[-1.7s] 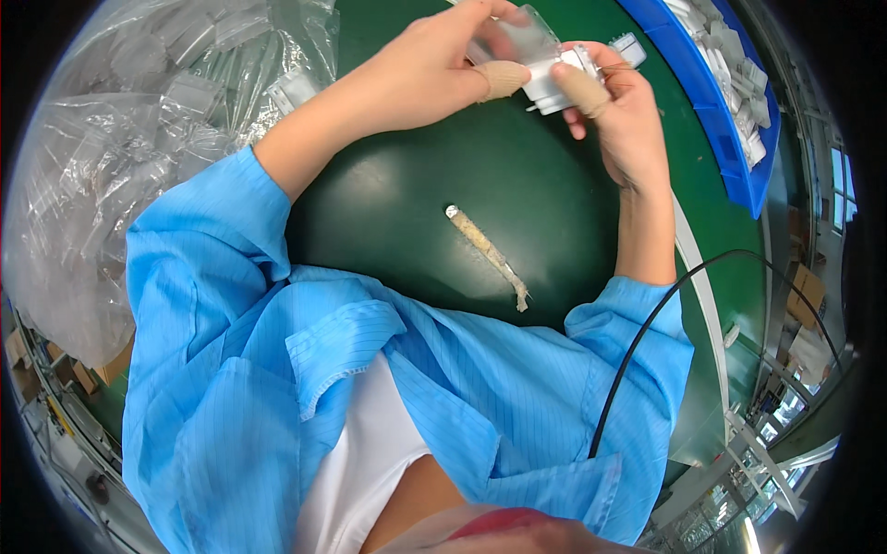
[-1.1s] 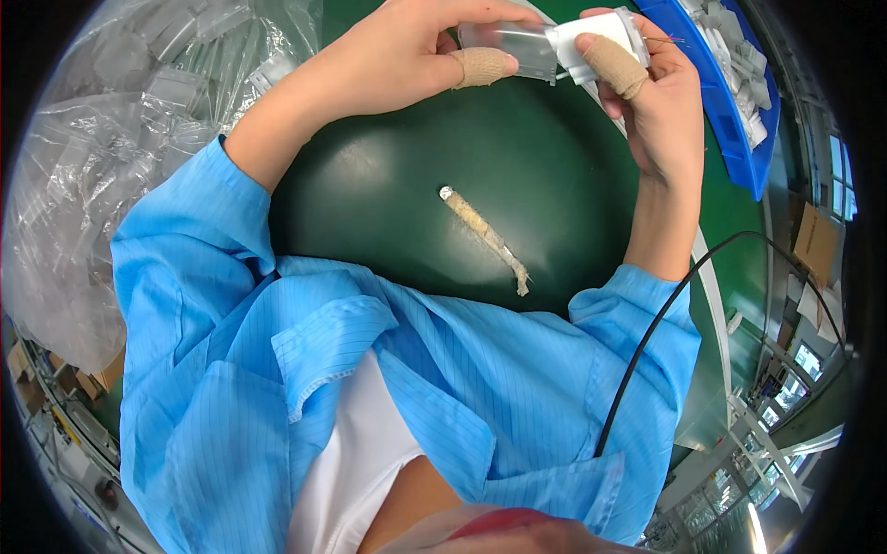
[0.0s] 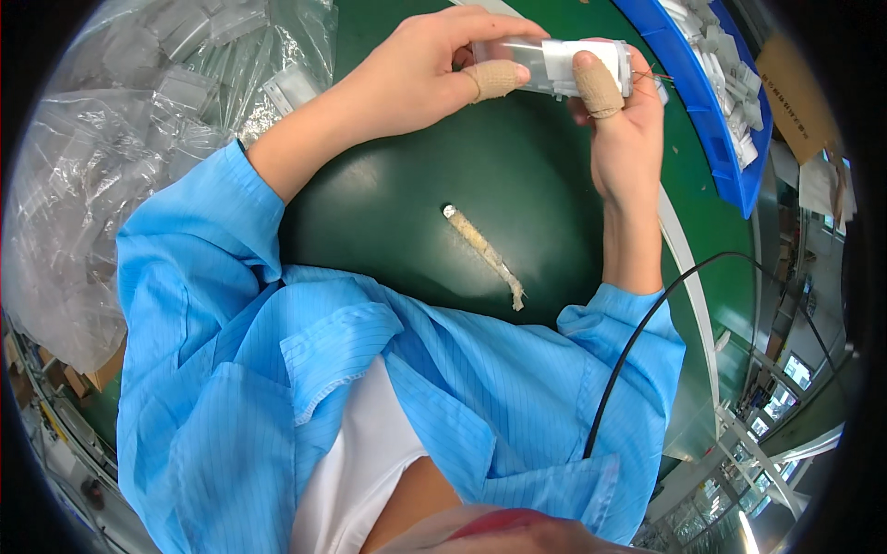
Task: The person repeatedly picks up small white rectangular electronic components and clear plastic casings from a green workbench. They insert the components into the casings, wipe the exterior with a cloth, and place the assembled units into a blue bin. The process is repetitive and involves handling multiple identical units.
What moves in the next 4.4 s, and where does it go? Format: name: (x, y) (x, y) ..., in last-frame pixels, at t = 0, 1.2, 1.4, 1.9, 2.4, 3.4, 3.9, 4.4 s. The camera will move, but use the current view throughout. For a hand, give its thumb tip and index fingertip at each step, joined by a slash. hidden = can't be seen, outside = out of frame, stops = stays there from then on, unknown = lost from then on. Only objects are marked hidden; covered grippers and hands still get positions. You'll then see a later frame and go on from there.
clear plastic casing: (524, 64) (519, 62) (517, 51) (518, 56) (510, 39) (519, 65) (524, 57) (523, 57)
white electronic component: (582, 66) (525, 64) (523, 52) (522, 58) (511, 35) (523, 62) (524, 52) (523, 52)
cloth-wrapped tweezers: (485, 252) (485, 252) (485, 252) (436, 258) (571, 153) (586, 215) (634, 169) (636, 184)
left hand: (515, 81)/(531, 44) (515, 107)/(533, 41) (516, 98)/(536, 31) (512, 102)/(536, 31) (519, 96)/outside (517, 116)/(547, 23) (536, 129)/(540, 10) (536, 129)/(530, 11)
right hand: (582, 56)/(584, 45) (519, 105)/(540, 64) (501, 231)/(525, 188) (469, 260)/(457, 243) (578, 160)/(582, 141) (537, 168)/(546, 144) (595, 153)/(598, 124) (588, 155)/(598, 133)

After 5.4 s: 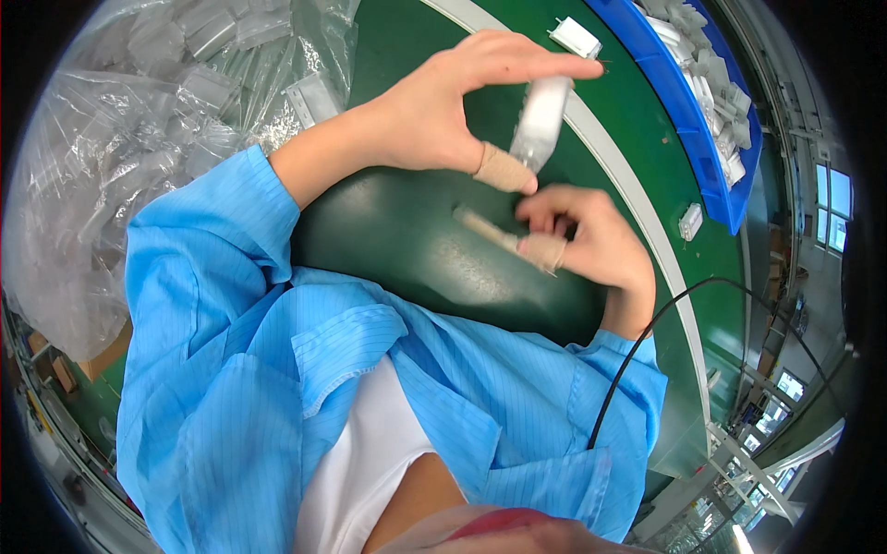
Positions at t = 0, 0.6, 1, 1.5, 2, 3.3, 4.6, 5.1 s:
clear plastic casing: (541, 122) (522, 113) (519, 124) (541, 109) (535, 138) (532, 151) stops
white electronic component: (543, 115) (529, 109) (525, 119) (548, 110) (535, 138) (534, 152) stops
cloth-wrapped tweezers: (504, 238) (486, 275) stops
left hand: (524, 183)/(596, 80) (529, 133)/(539, 96) (532, 140)/(546, 105) (533, 143)/(550, 94) (530, 159)/(555, 107) (508, 184)/(542, 109) (493, 185)/(523, 109) (504, 186)/(527, 104)
right hand: (532, 236)/(535, 211) (554, 125)/(566, 93) (551, 134)/(558, 105) (660, 115)/(595, 79) (580, 120)/(540, 97) (494, 172)/(543, 104) (504, 183)/(534, 105) (519, 183)/(539, 103)

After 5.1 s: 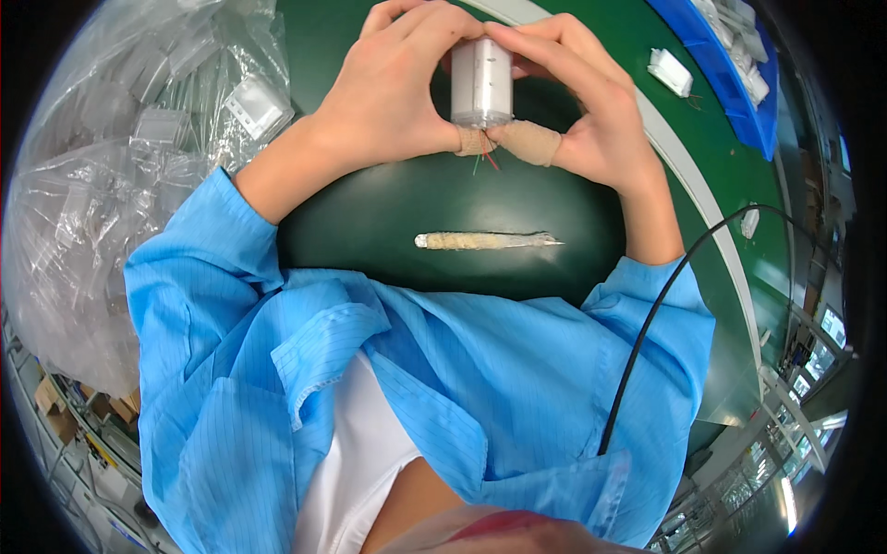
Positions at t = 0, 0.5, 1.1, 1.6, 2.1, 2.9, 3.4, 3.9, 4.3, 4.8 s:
clear plastic casing: (481, 83) (570, 5) stops
white electronic component: (484, 83) (570, 5) stops
clear plastic casing: (256, 107) (256, 107) (256, 107) (291, 105) (452, 8) outside outside (460, 16) (468, 53) (474, 39)
white electronic component: (671, 72) (673, 74) (674, 76) (658, 37) (563, 12) (551, 18) (532, 18) (588, 18) (555, 31) (540, 23)
left hand: (481, 135)/(477, 36) (492, 92)/(497, 10) (239, 117)/(267, 73) (286, 119)/(315, 49) (455, 15)/outside outside (467, 9)/outside (487, 41)/(487, 11) (489, 72)/(492, 42) (499, 61)/(493, 41)
right hand: (492, 129)/(485, 30) (621, 23)/(642, 9) (661, 72)/(682, 73) (648, 44)/(641, 29) (554, 12)/outside (525, 48)/outside (530, 16)/outside (560, 9)/outside (531, 29)/(528, 12) (539, 7)/outside

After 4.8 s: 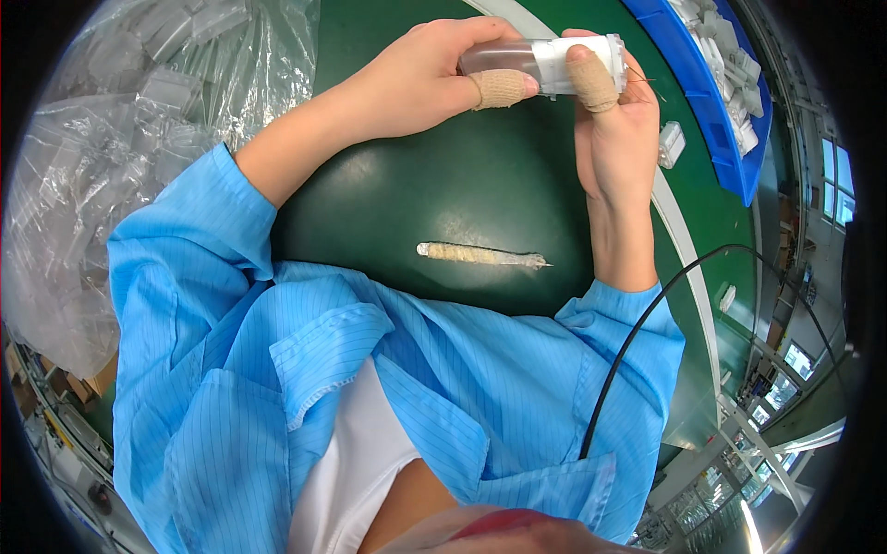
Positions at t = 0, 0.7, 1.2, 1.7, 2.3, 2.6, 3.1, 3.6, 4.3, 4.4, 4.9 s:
cloth-wrapped tweezers: (482, 256) (482, 256) (482, 256) (482, 256) (429, 288) (611, 171) (622, 160) (613, 165) (626, 177) (629, 220) (504, 294)
clear plastic casing: (510, 66) (524, 87) (521, 73) (522, 74) (517, 51) (511, 52) (515, 57) (522, 59) (517, 48) (524, 40) (523, 75)
white electronic component: (575, 65) (541, 83) (525, 76) (527, 74) (521, 48) (515, 48) (518, 54) (525, 56) (519, 44) (525, 32) (530, 73)
left hand: (533, 94)/(526, 72) (516, 178)/(593, 65) (519, 126)/(543, 42) (519, 122)/(551, 52) (512, 110)/(542, 12) (509, 117)/(541, 16) (511, 120)/(548, 17) (512, 121)/(552, 15) (504, 108)/(543, 6) (518, 100)/(552, 7) (509, 129)/(560, 36)
right hand: (580, 52)/(572, 35) (592, 71)/(536, 98) (507, 126)/(523, 34) (534, 127)/(552, 91) (470, 289)/(472, 281) (622, 175)/(674, 62) (626, 183)/(672, 173) (609, 197)/(650, 191) (610, 205)/(661, 203) (599, 223)/(619, 196) (547, 102)/(555, 54)

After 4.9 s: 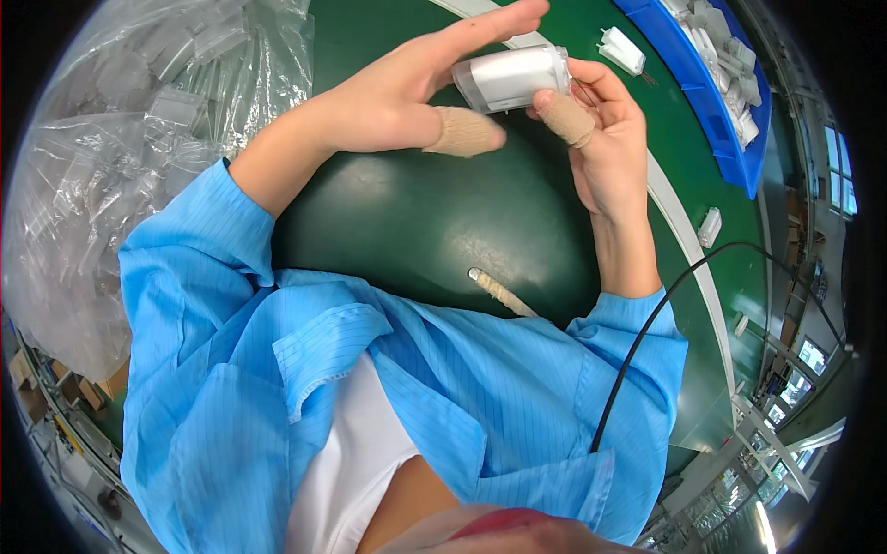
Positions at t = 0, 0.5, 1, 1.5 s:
clear plastic casing: (510, 79) (505, 100) (502, 109) (523, 66)
white electronic component: (517, 76) (513, 92) (510, 102) (530, 66)
left hand: (497, 133)/(543, 37) (507, 127)/(529, 82) (505, 125)/(529, 94) (512, 102)/(519, 52)
right hand: (535, 103)/(543, 56) (542, 110)/(546, 71) (539, 120)/(540, 81) (646, 67)/(552, 47)

